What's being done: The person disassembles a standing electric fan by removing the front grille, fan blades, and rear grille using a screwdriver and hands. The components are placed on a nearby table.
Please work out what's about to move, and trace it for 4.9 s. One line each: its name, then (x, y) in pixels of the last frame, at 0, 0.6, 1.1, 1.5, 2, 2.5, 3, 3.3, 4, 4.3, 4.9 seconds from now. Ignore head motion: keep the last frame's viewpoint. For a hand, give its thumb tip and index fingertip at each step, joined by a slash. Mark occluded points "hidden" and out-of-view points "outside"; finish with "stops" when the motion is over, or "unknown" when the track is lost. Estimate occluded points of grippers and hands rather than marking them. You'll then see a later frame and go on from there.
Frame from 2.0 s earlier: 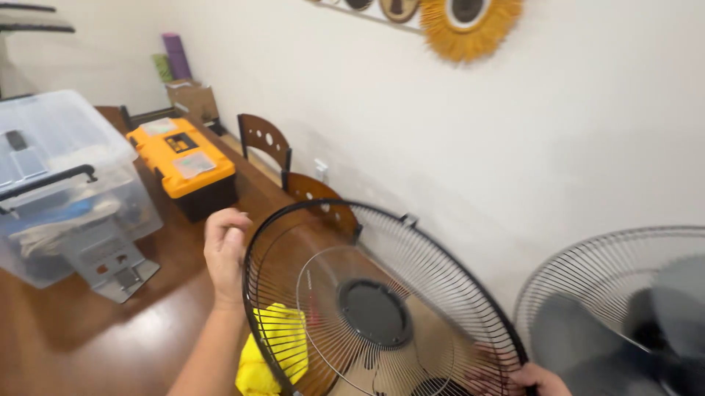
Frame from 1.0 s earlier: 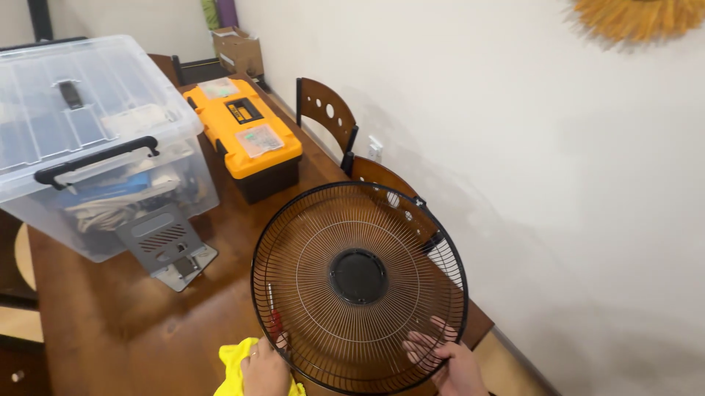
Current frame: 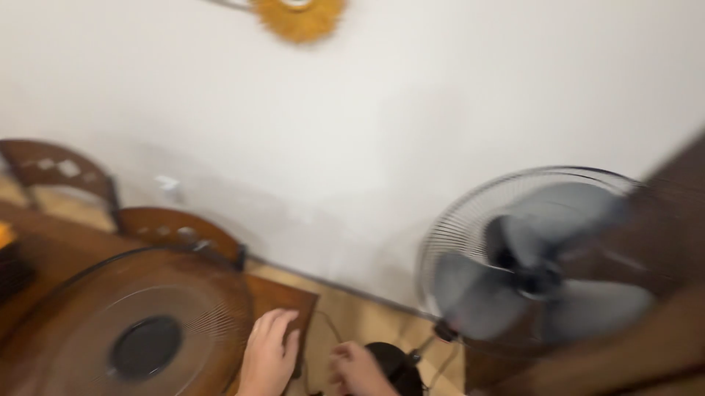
round black blade cap: (536, 282) (536, 282) (559, 284) (560, 283) (571, 285) (558, 288) (564, 289) (567, 289) (572, 289) (563, 286) (571, 285)
left hand: (294, 332)/(292, 313) (553, 280)/(532, 263) (565, 275)/(558, 271) (555, 275)/(544, 284) (561, 274)/(544, 281) (561, 277)/(550, 278) (551, 274)/(540, 281) (554, 276)/(539, 285) (554, 275)/(537, 285) (551, 272)/(533, 285) (556, 271)/(537, 277)
right hand: (334, 358)/(333, 354) (575, 293)/(546, 297) (567, 284)/(541, 290) (561, 279)/(551, 298) (551, 287)/(577, 296) (571, 282)/(549, 299) (578, 310)/(572, 302) (567, 310)/(570, 300) (571, 286)/(572, 302) (586, 290)/(565, 301) (555, 286)/(584, 291)

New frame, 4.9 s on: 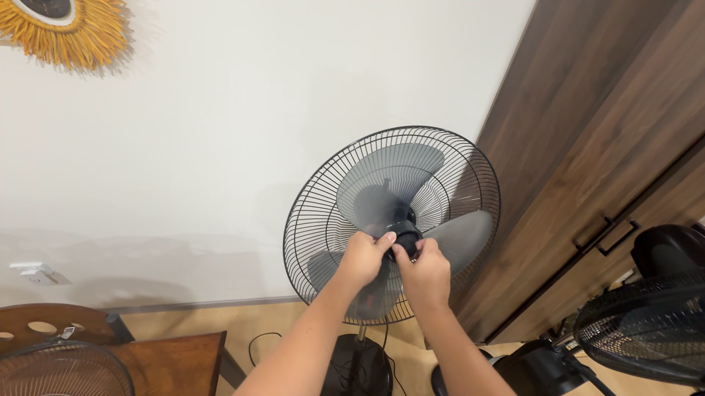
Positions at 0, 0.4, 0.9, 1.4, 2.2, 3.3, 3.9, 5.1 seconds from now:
gray three-blade fan propeller: (400, 233) (397, 237) (399, 237) (400, 241) (403, 242) (381, 276) outside outside
round black blade cap: (405, 243) (401, 247) (404, 246) (403, 251) (425, 257) (488, 272) outside outside
left hand: (392, 235)/(386, 245) (390, 235)/(384, 240) (390, 235)/(380, 245) (391, 236)/(385, 241) (398, 246)/(391, 243) (370, 277)/(358, 278) outside outside
right hand: (395, 248)/(418, 243) (394, 247)/(414, 252) (389, 256)/(412, 256) (389, 249)/(408, 245) (407, 250)/(425, 256) (473, 241)/(471, 256) outside outside

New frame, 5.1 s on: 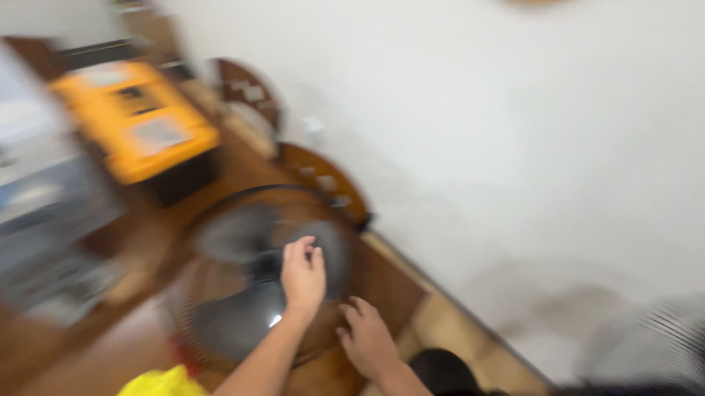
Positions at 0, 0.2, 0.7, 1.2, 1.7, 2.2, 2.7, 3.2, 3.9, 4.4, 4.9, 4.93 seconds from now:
rear fan grille with perforated hub: (655, 354) (655, 354) (655, 354) (677, 335) (687, 339) (682, 338) (663, 331) (662, 331) (662, 329) (666, 328) (670, 337) (674, 334)
left hand: (316, 250)/(312, 239) (437, 253)/(433, 239) outside outside outside outside (620, 281)/(633, 274) (625, 281)/(636, 275) (626, 281)/(639, 275) (628, 283)/(639, 276) (632, 283)/(645, 277) (633, 283)/(645, 276)
right hand: (342, 330)/(344, 306) (455, 330)/(458, 311) outside outside outside outside outside outside outside outside outside outside

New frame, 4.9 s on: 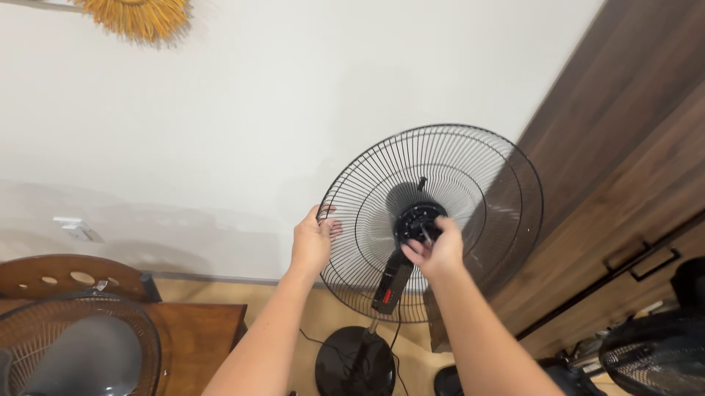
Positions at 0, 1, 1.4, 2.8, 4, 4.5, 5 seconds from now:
rear fan grille with perforated hub: (424, 223) (423, 222) (424, 223) (425, 223) (437, 269) (333, 333) outside
black plastic grille lock nut: (421, 225) (419, 223) (420, 224) (423, 225) (486, 317) (400, 330) (193, 380)
left hand: (328, 220)/(334, 210) (329, 217)/(336, 209) (329, 219)/(335, 211) (331, 219)/(337, 211) (327, 255)/(332, 248) (195, 381)/(197, 369) outside
right hand: (430, 223)/(432, 231) (418, 221)/(440, 221) (428, 211)/(427, 222) (442, 212)/(423, 226) (491, 293)/(491, 294) (388, 307)/(387, 306) (169, 369)/(176, 366)

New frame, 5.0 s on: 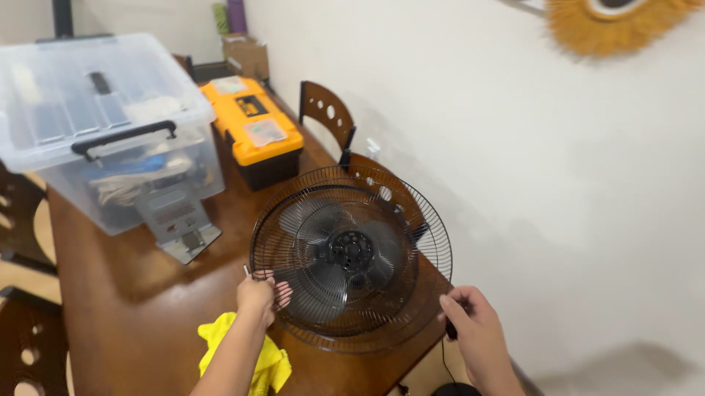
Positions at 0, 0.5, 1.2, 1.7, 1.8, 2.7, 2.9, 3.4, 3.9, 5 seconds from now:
rear fan grille with perforated hub: (351, 252) (328, 244) (331, 239) (331, 239) (331, 239) hidden hidden hidden hidden hidden
black plastic grille lock nut: (453, 323) (366, 251) hidden hidden hidden hidden hidden hidden hidden hidden
yellow cloth: (245, 354) (245, 354) (256, 348) (278, 335) (286, 323) hidden hidden hidden hidden hidden
red-handled screwdriver: (248, 274) (248, 274) (248, 274) (328, 374) outside outside outside hidden hidden hidden
left hand: (272, 279)/(274, 271) (271, 268)/(270, 269) (242, 335)/(241, 330) (272, 304)/(256, 296) (278, 296)/(264, 288) outside outside unknown
right hand: (446, 300)/(447, 302) (350, 259)/(360, 243) (283, 330)/(282, 305) (288, 346)/(300, 340) (308, 340)/(319, 337) outside outside unknown

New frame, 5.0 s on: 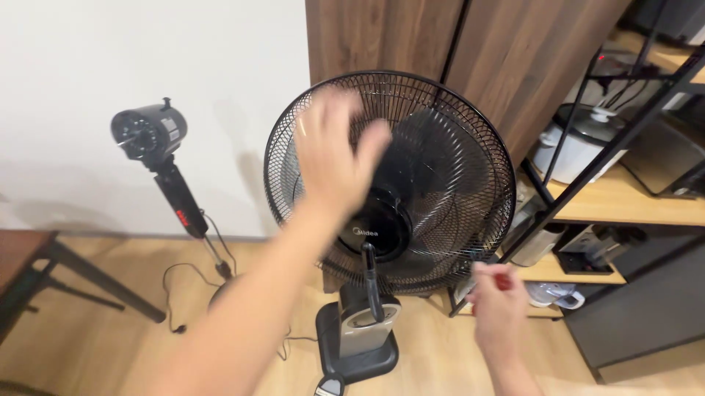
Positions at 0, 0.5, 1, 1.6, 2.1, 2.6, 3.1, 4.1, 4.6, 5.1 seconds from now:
red-handled screwdriver: (498, 279) (323, 305) (326, 265) (325, 259) (322, 264) (314, 242) (308, 295) (453, 324) (444, 303) (441, 299)
black Midea pedestal fan: (390, 192) (390, 192) (397, 199) (378, 195) (385, 199) (371, 180) (378, 183) (387, 171) stops
black mist hose: (373, 291) (373, 291) (377, 292) (370, 288) (362, 291) (363, 308) (357, 316) (395, 373) stops
left hand: (390, 129)/(357, 110) (318, 257)/(330, 272) (364, 278)/(358, 281) (369, 262)/(358, 274) (363, 270)/(352, 280) (351, 242)/(343, 256) (338, 253)/(334, 263) (381, 293)/(386, 290) (383, 287)/(382, 286) (381, 285)/(381, 285)
right hand: (482, 268)/(485, 276) (369, 310)/(378, 294) (374, 286)/(388, 285) (364, 276)/(373, 277) (354, 281)/(360, 277) (360, 322)/(375, 321) (318, 369)/(315, 345) (473, 328)/(470, 326) (464, 301)/(462, 301) (461, 295)/(458, 299)

